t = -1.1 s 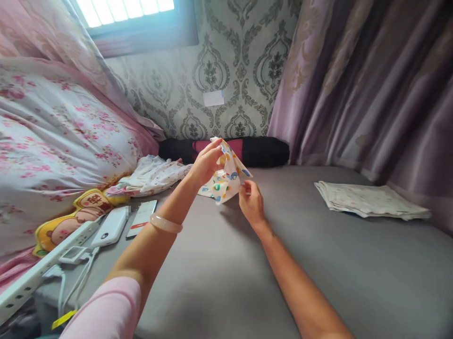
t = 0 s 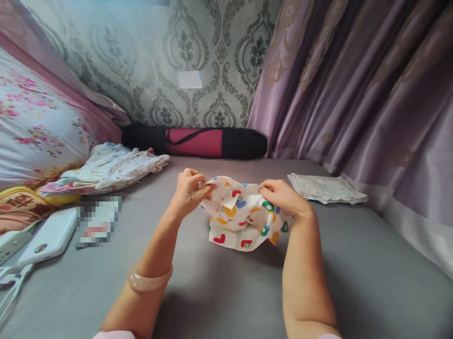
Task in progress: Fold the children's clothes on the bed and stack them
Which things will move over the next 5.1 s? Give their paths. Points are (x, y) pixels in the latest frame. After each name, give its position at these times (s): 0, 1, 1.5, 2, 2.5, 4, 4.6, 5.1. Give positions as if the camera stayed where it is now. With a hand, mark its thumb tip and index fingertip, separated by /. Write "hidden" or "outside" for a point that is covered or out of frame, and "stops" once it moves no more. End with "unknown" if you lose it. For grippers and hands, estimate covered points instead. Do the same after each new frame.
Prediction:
white child's shirt with colorful letters: (241, 214) (235, 222) (236, 221) (235, 221) (235, 221) (236, 218) (236, 217) (237, 214)
left hand: (216, 184)/(210, 190) (219, 189)/(221, 185) (220, 192)/(221, 189) (220, 185)/(213, 194) (216, 187)/(221, 189) (217, 180)/(213, 188) (209, 187)/(208, 193) (213, 186)/(211, 187)
right hand: (260, 193)/(257, 195) (235, 187)/(236, 185) (238, 183)/(235, 182) (235, 183)/(233, 185) (238, 199)/(234, 189) (236, 180)/(236, 182) (251, 186)/(245, 183) (250, 182)/(253, 184)

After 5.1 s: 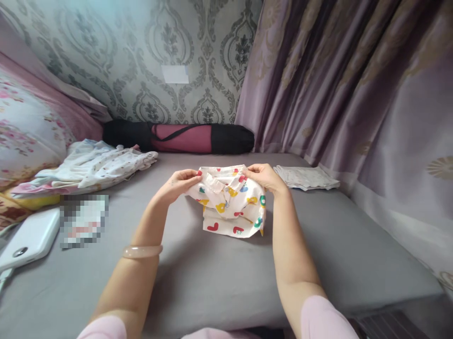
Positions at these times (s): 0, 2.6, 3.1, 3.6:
white child's shirt with colorful letters: (229, 202) (225, 161) (223, 149) (233, 124)
right hand: (240, 171)/(243, 174) (256, 115)/(254, 120) (265, 96)/(261, 101) (288, 61)/(275, 72)

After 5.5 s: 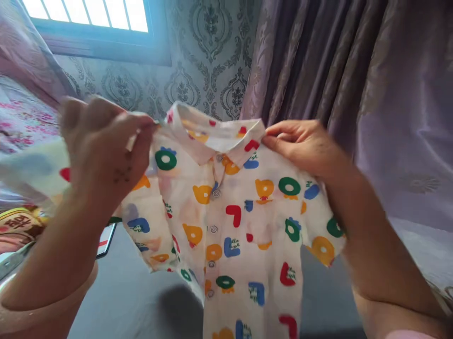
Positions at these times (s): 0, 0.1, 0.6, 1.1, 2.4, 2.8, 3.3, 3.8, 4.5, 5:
white child's shirt with colorful letters: (223, 235) (220, 235) (220, 257) (219, 260) (219, 243) stops
right hand: (260, 141)/(257, 140) (249, 157)/(245, 159) (239, 200)/(236, 200) (238, 206)/(236, 207) (236, 193)/(234, 194) (235, 193)/(233, 194) (235, 193)/(233, 194) (245, 194)/(251, 200) (252, 195)/(249, 196) (231, 193)/(231, 193)

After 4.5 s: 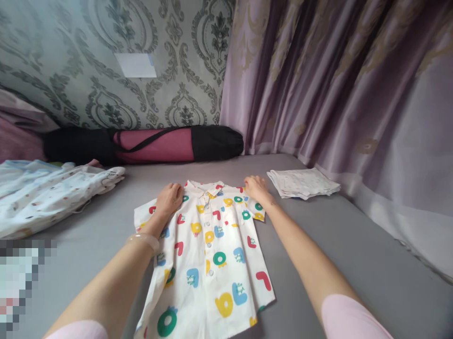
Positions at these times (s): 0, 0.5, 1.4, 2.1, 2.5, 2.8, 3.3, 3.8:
left hand: (182, 189)/(182, 191) (184, 189)/(185, 188) (187, 186)/(183, 186) (146, 210)/(141, 207) (129, 276)/(126, 277) (157, 338)/(150, 304) (132, 312)/(126, 325) outside
right hand: (246, 186)/(243, 187) (220, 185)/(219, 184) (215, 183)/(215, 179) (218, 186)/(215, 184) (254, 214)/(251, 220) (263, 270)/(272, 276) (266, 268)/(271, 275) (273, 271)/(270, 278)

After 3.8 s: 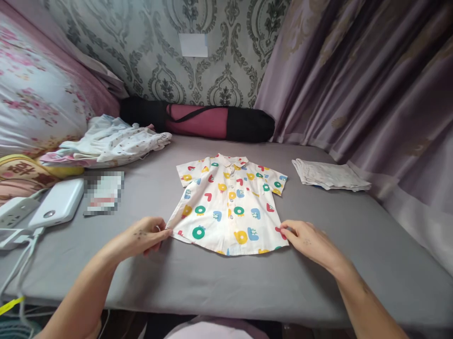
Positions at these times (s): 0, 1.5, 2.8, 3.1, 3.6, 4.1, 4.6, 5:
left hand: (175, 234)/(162, 241) (181, 165)/(177, 157) (221, 189)/(222, 184) (238, 218)/(235, 222) (223, 203)/(228, 201) (242, 201)/(241, 189) (222, 228)/(227, 223) (224, 256)/(218, 248)
right hand: (283, 229)/(280, 235) (159, 247)/(165, 242) (255, 249)/(247, 252) (277, 219)/(278, 222) (279, 223)/(274, 224) (246, 207)/(247, 193) (241, 241)/(241, 237) (244, 221)/(247, 232)

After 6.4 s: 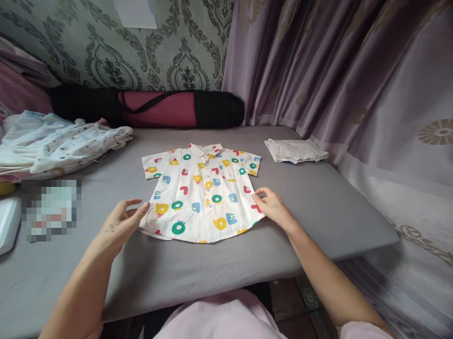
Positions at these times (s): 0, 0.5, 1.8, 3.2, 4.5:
left hand: (153, 204)/(145, 203) (163, 189)/(165, 184) (197, 210)/(198, 193) (253, 167)/(252, 166) (235, 140)/(235, 140)
right hand: (252, 197)/(255, 197) (249, 185)/(241, 179) (206, 257)/(200, 227) (253, 191)/(255, 196) (251, 212)/(243, 204)

